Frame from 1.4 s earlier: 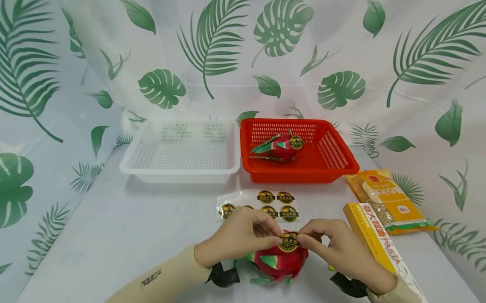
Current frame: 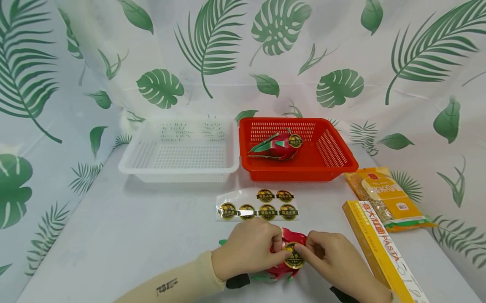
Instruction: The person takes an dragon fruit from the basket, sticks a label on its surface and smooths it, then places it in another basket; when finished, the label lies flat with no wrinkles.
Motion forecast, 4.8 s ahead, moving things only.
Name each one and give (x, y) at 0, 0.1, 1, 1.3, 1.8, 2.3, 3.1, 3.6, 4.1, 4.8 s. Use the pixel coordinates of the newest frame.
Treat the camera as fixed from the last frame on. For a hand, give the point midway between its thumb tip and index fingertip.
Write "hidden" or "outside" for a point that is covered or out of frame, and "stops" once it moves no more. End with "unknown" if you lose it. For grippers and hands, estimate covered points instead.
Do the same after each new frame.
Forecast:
red dragon fruit with green tips: (279, 256) (279, 256) (281, 254) (281, 253) (281, 253) (282, 253) (282, 240) (286, 208) (293, 177) (292, 153)
round black and gold label sticker: (294, 256) (294, 257) (294, 253) (293, 254) (293, 254) (294, 254) (292, 240) (297, 206) (304, 173) (305, 148)
left hand: (289, 252) (289, 250) (291, 258) (290, 259) (295, 247) (295, 247) (293, 234) (297, 202) (304, 170) (306, 146)
right hand: (308, 250) (307, 249) (311, 257) (313, 257) (318, 219) (322, 176) (322, 167) stops

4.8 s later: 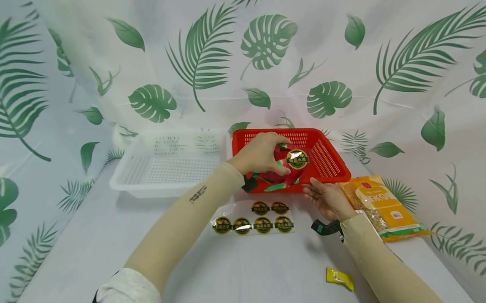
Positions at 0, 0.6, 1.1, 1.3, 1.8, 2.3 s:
round black and gold label sticker: (297, 159) (294, 149) (293, 158) (293, 160) (291, 163) (293, 169)
left hand: (298, 157) (297, 148) (295, 157) (297, 158) (293, 163) (291, 165)

